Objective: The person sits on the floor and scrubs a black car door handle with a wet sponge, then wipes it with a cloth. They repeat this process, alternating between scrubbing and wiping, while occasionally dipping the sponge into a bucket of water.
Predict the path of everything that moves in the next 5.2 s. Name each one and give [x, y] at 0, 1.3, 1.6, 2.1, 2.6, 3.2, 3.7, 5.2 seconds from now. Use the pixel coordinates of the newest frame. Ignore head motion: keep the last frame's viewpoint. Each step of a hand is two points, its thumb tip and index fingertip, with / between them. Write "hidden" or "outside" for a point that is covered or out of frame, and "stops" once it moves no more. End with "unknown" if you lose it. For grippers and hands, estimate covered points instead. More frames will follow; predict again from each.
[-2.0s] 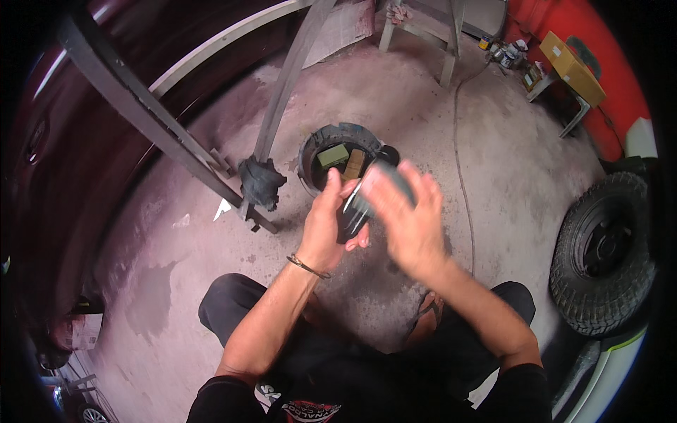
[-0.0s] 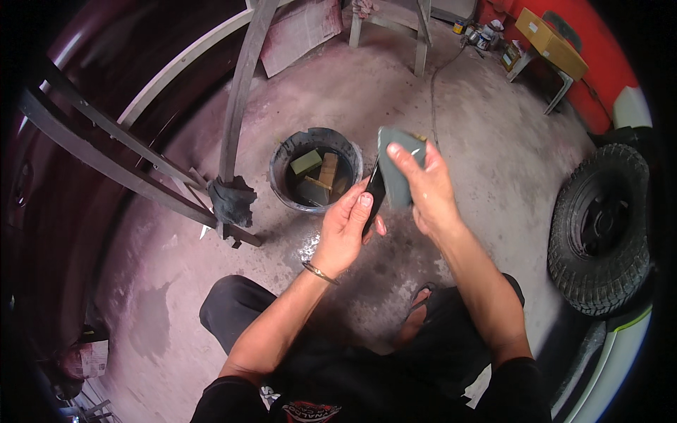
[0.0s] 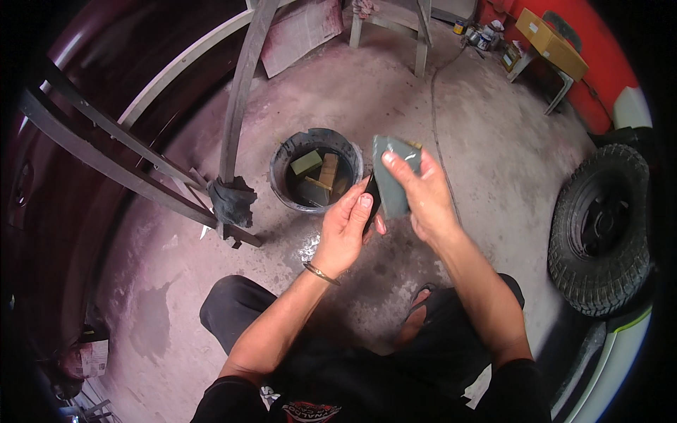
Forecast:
black car door handle: [371, 195] [356, 180] [359, 184] [347, 176] [360, 190] [350, 190] [349, 187] [366, 195]
folded gray-green and yellow sandpaper: [396, 172] [381, 152] [387, 148] [361, 224] [391, 158] [381, 186] [375, 187] [382, 192]
left hand: [369, 194]/[379, 175] [339, 173]/[354, 183] [339, 177]/[357, 181] [328, 173]/[347, 178] [338, 180]/[357, 186] [336, 181]/[350, 195] [336, 184]/[351, 203] [351, 195]/[358, 212]
right hand: [392, 148]/[391, 145] [360, 154]/[370, 154] [364, 151]/[373, 152] [340, 209]/[357, 209] [360, 163]/[373, 168] [350, 188]/[365, 191] [356, 178]/[368, 185] [363, 175]/[377, 165]

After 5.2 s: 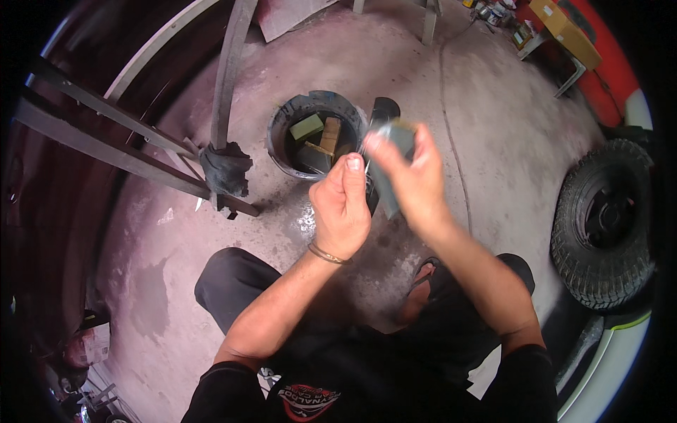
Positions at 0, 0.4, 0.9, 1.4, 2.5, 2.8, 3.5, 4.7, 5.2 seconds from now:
black car door handle: [373, 161] [377, 165] [367, 159] [387, 170] [332, 121] [342, 137] [373, 171] [366, 175] [334, 197]
folded gray-green and yellow sandpaper: [391, 159] [395, 133] [380, 157] [414, 127] [378, 187] [386, 178] [405, 140] [431, 114] [353, 163]
left hand: [357, 161]/[364, 180] [355, 160]/[367, 180] [351, 161]/[360, 183] [363, 162]/[367, 184] [310, 111]/[336, 109] [321, 122]/[346, 123] [358, 151]/[373, 170] [348, 144]/[380, 157] [286, 142]/[352, 154]
right hand: [371, 138]/[385, 129] [371, 126]/[378, 121] [374, 128]/[376, 131] [394, 110]/[396, 112] [362, 165]/[367, 166] [363, 162]/[382, 158] [382, 119]/[390, 116] [423, 109]/[420, 103] [344, 192]/[327, 160]

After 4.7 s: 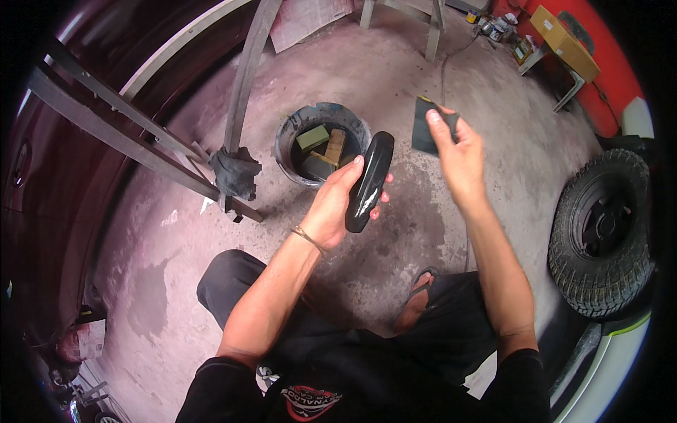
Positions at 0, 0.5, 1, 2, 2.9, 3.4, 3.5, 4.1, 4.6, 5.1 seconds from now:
black car door handle: [370, 182] [340, 201] [346, 192] [358, 186] [386, 175] [371, 185] [375, 182] [339, 205] [344, 205] [360, 165]
folded gray-green and yellow sandpaper: [432, 127] [360, 170] [362, 158] [370, 137] [420, 126] [380, 145] [381, 145] [339, 176] [346, 163] [436, 115]
left hand: [355, 152]/[384, 166] [298, 147]/[358, 162] [311, 148]/[364, 159] [325, 159]/[356, 162] [383, 185]/[386, 174] [362, 162]/[378, 166] [366, 163]/[380, 171] [302, 148]/[347, 157] [308, 144]/[355, 153] [349, 143]/[362, 154]
right hand: [425, 121]/[422, 117] [350, 196]/[336, 166] [356, 187]/[343, 153] [374, 168]/[364, 135] [434, 124]/[420, 122] [387, 156]/[379, 131] [387, 159]/[381, 133] [353, 190]/[345, 152] [361, 178]/[349, 143] [443, 103]/[437, 98]

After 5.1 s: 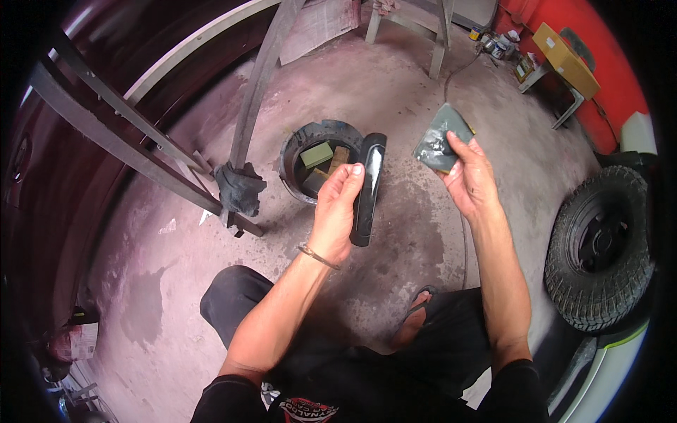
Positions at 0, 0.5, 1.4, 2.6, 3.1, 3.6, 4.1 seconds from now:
black car door handle: [368, 189] [360, 183] [363, 208] [341, 178] [330, 173] [355, 181] [324, 188]
folded gray-green and yellow sandpaper: [443, 140] [376, 209] [384, 166] [373, 238] [368, 236] [374, 205] [398, 151]
left hand: [359, 166]/[370, 177] [350, 161]/[369, 172] [347, 166]/[368, 176] [312, 152]/[335, 153] [299, 147]/[323, 148] [333, 160]/[355, 166] [300, 160]/[324, 163]
right hand: [451, 128]/[444, 122] [368, 186]/[374, 174] [373, 168]/[372, 165] [357, 226]/[358, 212] [347, 230]/[347, 220] [359, 194]/[359, 191] [397, 143]/[398, 135]

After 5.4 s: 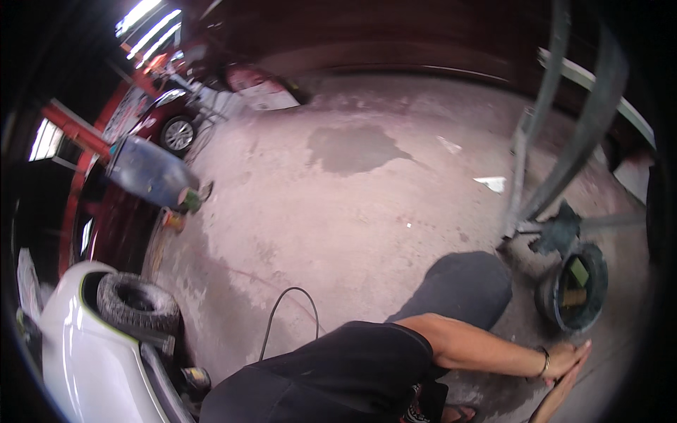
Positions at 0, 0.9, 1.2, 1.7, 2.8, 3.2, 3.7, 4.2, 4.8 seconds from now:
black car door handle: hidden [575, 366] [564, 361] [563, 368] [577, 350] [574, 352] [586, 347] [593, 358] [609, 331]
folded gray-green and yellow sandpaper: hidden hidden hidden hidden hidden hidden [598, 387] [601, 384] [586, 368]
left hand: [588, 333]/[567, 365] [588, 336]/[567, 364] [588, 327]/[568, 361] [587, 332]/[565, 371] [584, 331]/[575, 352] [587, 331]/[577, 349] [595, 332]/[592, 347] [597, 344]/[593, 356] [608, 319]/[608, 331]
right hand: [560, 373]/[571, 357] [565, 366]/[584, 344] [551, 379]/[573, 361] [562, 377]/[582, 361] [542, 372]/[566, 356] [573, 364]/[594, 350] unknown

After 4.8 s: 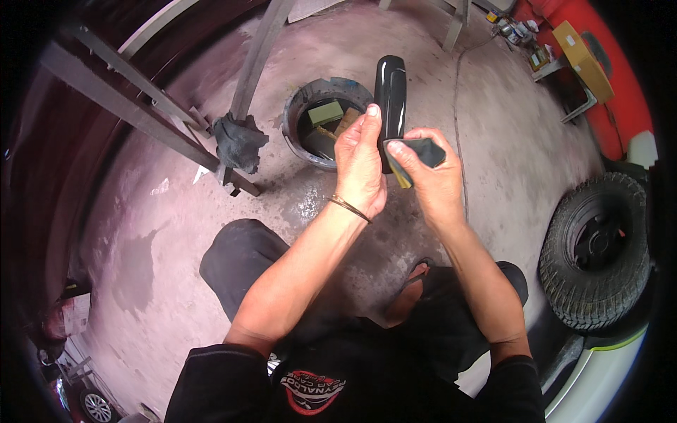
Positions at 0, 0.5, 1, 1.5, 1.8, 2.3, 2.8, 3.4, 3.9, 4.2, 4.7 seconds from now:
black car door handle: [390, 109] [373, 136] [374, 141] [364, 143] [363, 125] [402, 144] [404, 146] [401, 161] [393, 153] [380, 153] [384, 146]
folded gray-green and yellow sandpaper: [416, 158] [405, 168] [404, 172] [397, 179] [428, 163] [476, 149] [473, 121] [441, 112] hidden hidden hidden
left hand: [369, 108]/[389, 110] [352, 106]/[370, 109] [358, 116]/[374, 122] [343, 122]/[365, 120] [334, 114]/[355, 120] [395, 157]/[411, 148] [409, 172]/[421, 149] [406, 197]/[419, 145] [353, 139]/[405, 140] [331, 132]/[394, 136] [352, 138]/[386, 133]
right hand: [392, 145]/[403, 139] [385, 158]/[390, 155] [385, 156]/[399, 151] [372, 176]/[391, 167] [414, 142]/[412, 144] [460, 135]/[456, 128] [472, 113]/[469, 102] [442, 143]/[445, 105] [414, 163]/[424, 116] [397, 172]/[394, 128] [382, 179]/[382, 131]

